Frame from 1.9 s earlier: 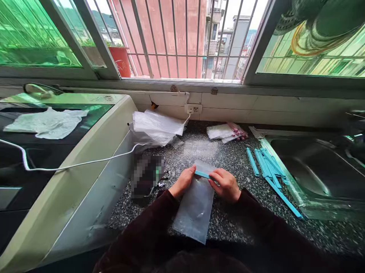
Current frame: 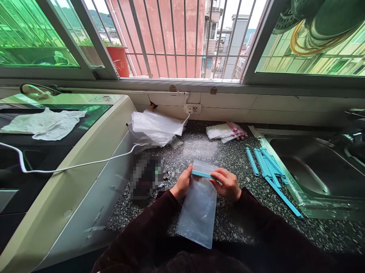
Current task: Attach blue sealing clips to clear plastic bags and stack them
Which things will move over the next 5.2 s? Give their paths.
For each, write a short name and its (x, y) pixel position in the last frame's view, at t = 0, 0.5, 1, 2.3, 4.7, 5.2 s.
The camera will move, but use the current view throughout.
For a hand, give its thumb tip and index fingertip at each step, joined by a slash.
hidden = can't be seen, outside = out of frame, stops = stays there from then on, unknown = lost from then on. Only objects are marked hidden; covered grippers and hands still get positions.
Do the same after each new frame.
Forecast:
clear plastic bag: (198, 206) (199, 204) (198, 202) hidden (195, 196) (196, 194)
blue sealing clip: (204, 175) (205, 173) (207, 173) (221, 167) stops
right hand: (211, 178)/(209, 176) (212, 177)/(211, 174) (216, 176)/(214, 173) (233, 166)/(232, 164) (217, 171)/(218, 168) (220, 171)/(220, 168)

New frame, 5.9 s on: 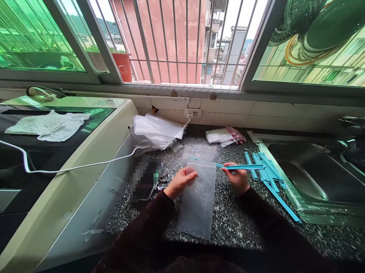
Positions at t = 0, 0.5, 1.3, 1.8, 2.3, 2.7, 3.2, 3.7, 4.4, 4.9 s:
clear plastic bag: (198, 199) (198, 200) (198, 200) (198, 200) (198, 200) (198, 197) (199, 199) (200, 203) (200, 206) (201, 207)
blue sealing clip: (225, 167) (220, 173) (220, 174) (219, 176) (218, 175) (216, 171) (215, 174) (203, 174) stops
left hand: (198, 173)/(195, 176) (199, 174)/(196, 177) (199, 172)/(199, 177) (198, 171)/(198, 171) (197, 171)/(198, 170) (195, 169)/(194, 169) (198, 172)/(199, 169) (202, 175)/(202, 176) (205, 177)/(200, 183) (205, 178)/(204, 181)
right hand: (223, 167)/(224, 167) (218, 174)/(217, 173) (218, 175)/(218, 174) (216, 177)/(216, 175) (216, 177)/(216, 174) (224, 174)/(224, 169) (222, 176)/(222, 172) (218, 179)/(218, 175) (214, 180)/(212, 177) (213, 180)/(210, 177)

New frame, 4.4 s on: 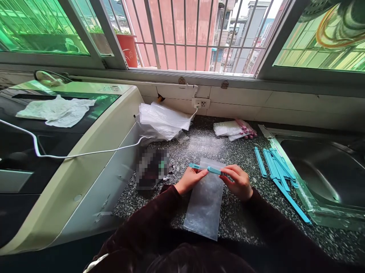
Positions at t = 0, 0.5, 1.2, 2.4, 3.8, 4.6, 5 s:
clear plastic bag: (205, 199) (206, 200) (207, 200) (207, 197) (215, 184) (206, 183) (206, 185)
blue sealing clip: (208, 169) (208, 169) (209, 170) (210, 166) (219, 159) (200, 159) (201, 159)
left hand: (211, 171)/(206, 176) (211, 172)/(210, 174) (213, 176)/(215, 170) (205, 166)/(200, 171) (214, 181)/(209, 187) (199, 159)/(199, 160) (199, 159)/(199, 158)
right hand: (221, 174)/(219, 171) (220, 175)/(217, 171) (219, 174)/(216, 171) (222, 172)/(219, 169) (230, 165)/(229, 164) (215, 177)/(220, 182) (214, 180)/(221, 186)

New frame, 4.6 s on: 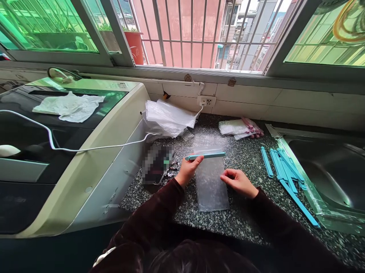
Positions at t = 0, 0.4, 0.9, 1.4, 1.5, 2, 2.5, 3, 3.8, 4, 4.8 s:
clear plastic bag: (211, 180) (211, 183) (212, 190) (215, 194) (216, 190) (237, 155) (237, 129) (232, 124) stops
blue sealing clip: (205, 156) (206, 156) (211, 162) (214, 161) (218, 156) (243, 136) (248, 121) (246, 123) (241, 124) stops
left hand: (204, 157)/(203, 157) (204, 157)/(204, 156) (210, 162)/(206, 165) (215, 176)/(214, 175) (216, 181)/(215, 180) (220, 151)/(223, 154) (232, 140)/(230, 139) (221, 129)/(214, 122) (215, 137)/(215, 131) (212, 139)/(213, 133) (177, 117)/(178, 117)
right hand: (220, 175)/(224, 181) (218, 179)/(226, 184) (227, 167)/(226, 162) (229, 167)/(228, 163) (233, 164)/(231, 161) (252, 145)/(253, 145) (254, 130)/(256, 130) (244, 124)/(248, 125) (220, 136)/(222, 134) (217, 135)/(219, 134) (196, 115)/(194, 117)

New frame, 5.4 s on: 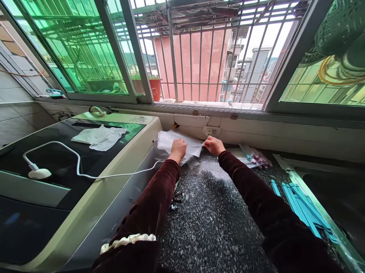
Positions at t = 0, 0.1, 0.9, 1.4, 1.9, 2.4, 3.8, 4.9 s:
clear plastic bag: (188, 144) (188, 144) (193, 149) (211, 157) (240, 208) (228, 209) (225, 204) (233, 252)
left hand: (185, 146)/(186, 149) (184, 145)/(186, 149) (188, 142)/(189, 144) (181, 158)/(182, 159) (195, 189)/(194, 189) (201, 194)/(200, 192) (200, 202)/(202, 199) (239, 223)/(234, 224)
right hand: (204, 145)/(205, 146) (205, 145)/(205, 147) (206, 145)/(205, 142) (237, 150)/(235, 151) (297, 199)/(297, 201) (261, 196)/(260, 193) (248, 202)/(251, 200) (254, 219)/(257, 219)

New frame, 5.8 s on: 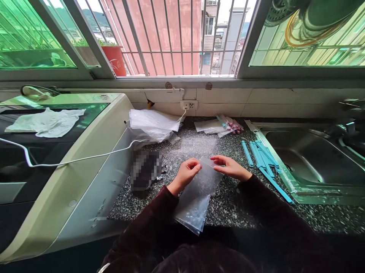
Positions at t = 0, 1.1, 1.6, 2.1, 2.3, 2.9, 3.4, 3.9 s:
blue sealing clip: (247, 153) (247, 153) (247, 153) (246, 150) (247, 152) (238, 147) (205, 154) (199, 163)
left hand: (202, 165)/(200, 170) (198, 161)/(196, 167) (201, 164)/(199, 169) (199, 163)/(199, 167) (198, 162)/(198, 167) (196, 163)/(194, 164) (197, 165)/(193, 166) (197, 167)/(194, 169)
right hand: (212, 169)/(209, 160) (214, 163)/(217, 167) (214, 162)/(217, 166) (240, 150)/(242, 153) (247, 155)/(252, 158) (241, 154)/(245, 156) (212, 160)/(215, 161) (207, 167)/(209, 166)

